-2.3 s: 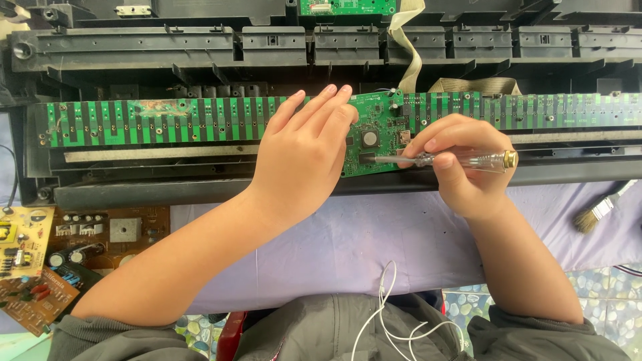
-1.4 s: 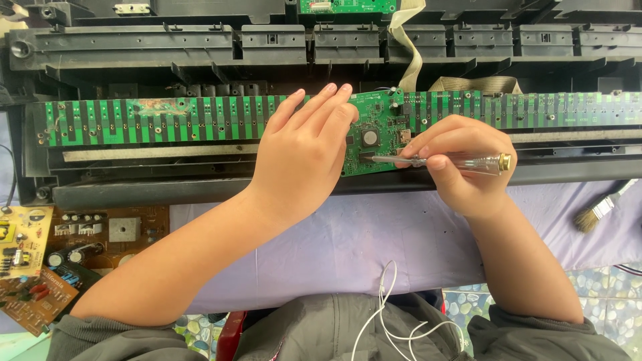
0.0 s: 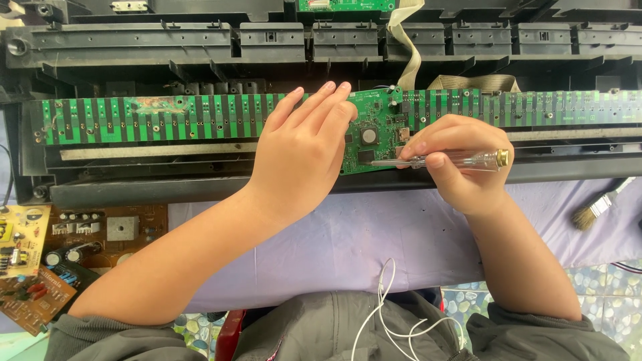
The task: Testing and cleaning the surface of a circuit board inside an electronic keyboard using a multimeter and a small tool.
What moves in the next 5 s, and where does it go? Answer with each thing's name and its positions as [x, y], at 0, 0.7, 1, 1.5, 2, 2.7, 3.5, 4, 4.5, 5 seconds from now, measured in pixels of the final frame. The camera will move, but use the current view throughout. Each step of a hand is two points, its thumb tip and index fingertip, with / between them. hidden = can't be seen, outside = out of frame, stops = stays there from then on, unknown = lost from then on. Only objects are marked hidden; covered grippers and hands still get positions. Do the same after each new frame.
clear tester screwdriver with brass cap: [438, 160] [443, 147] [454, 143] [462, 153] [445, 192] [449, 197] [478, 148] [525, 184] [378, 283] [381, 285]
left hand: [332, 123]/[349, 116] [332, 123]/[349, 116] [331, 122]/[349, 117] [332, 123]/[349, 116] [331, 123]/[348, 118] [331, 121]/[348, 117] [332, 125]/[349, 118] [365, 192]/[364, 191] [433, 240]/[442, 230] [348, 234]/[338, 277]
right hand: [429, 152]/[417, 151] [442, 143]/[434, 128] [463, 127]/[445, 113] [468, 141]/[449, 130] [428, 201]/[418, 178] [440, 213]/[432, 179] [482, 144]/[461, 123] [631, 172]/[562, 148] [505, 228]/[434, 183] [457, 258]/[401, 239]

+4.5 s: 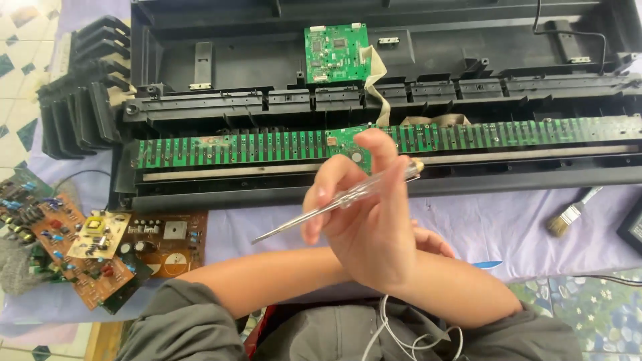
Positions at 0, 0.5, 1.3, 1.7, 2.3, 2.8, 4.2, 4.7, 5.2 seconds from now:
clear tester screwdriver with brass cap: [339, 202] [354, 231] [428, 116] [434, 130] [441, 126] [443, 126] [430, 132] [425, 138] [427, 138]
left hand: [400, 220]/[407, 214] [340, 221]/[335, 259] [405, 248]/[387, 257] [394, 189]/[396, 189] [402, 212]/[392, 220] [388, 276]/[401, 237] [350, 153]/[349, 137] [347, 163]/[341, 131] [341, 158]/[340, 129]
right hand: [403, 165]/[359, 140] [400, 208]/[363, 198] [445, 91]/[427, 100] [427, 116]/[430, 114] [435, 107]/[437, 108] [433, 108]/[436, 109] [422, 124]/[426, 119] [418, 134]/[418, 128] [420, 128]/[415, 122]

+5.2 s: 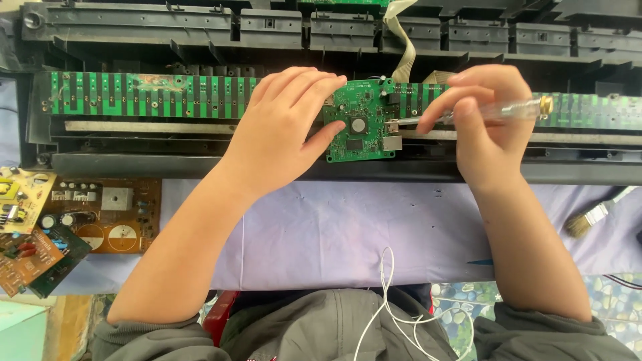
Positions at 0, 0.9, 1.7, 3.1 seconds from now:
clear tester screwdriver with brass cap: [469, 113] [402, 156] outside outside
small green circuit board with metal ports: [359, 120] [355, 118] outside outside
left hand: [338, 123]/[342, 81] [326, 103]/[342, 96] [323, 94]/[339, 84] [322, 87]/[338, 96]
right hand: [463, 98]/[455, 85] [396, 125]/[404, 122] outside outside

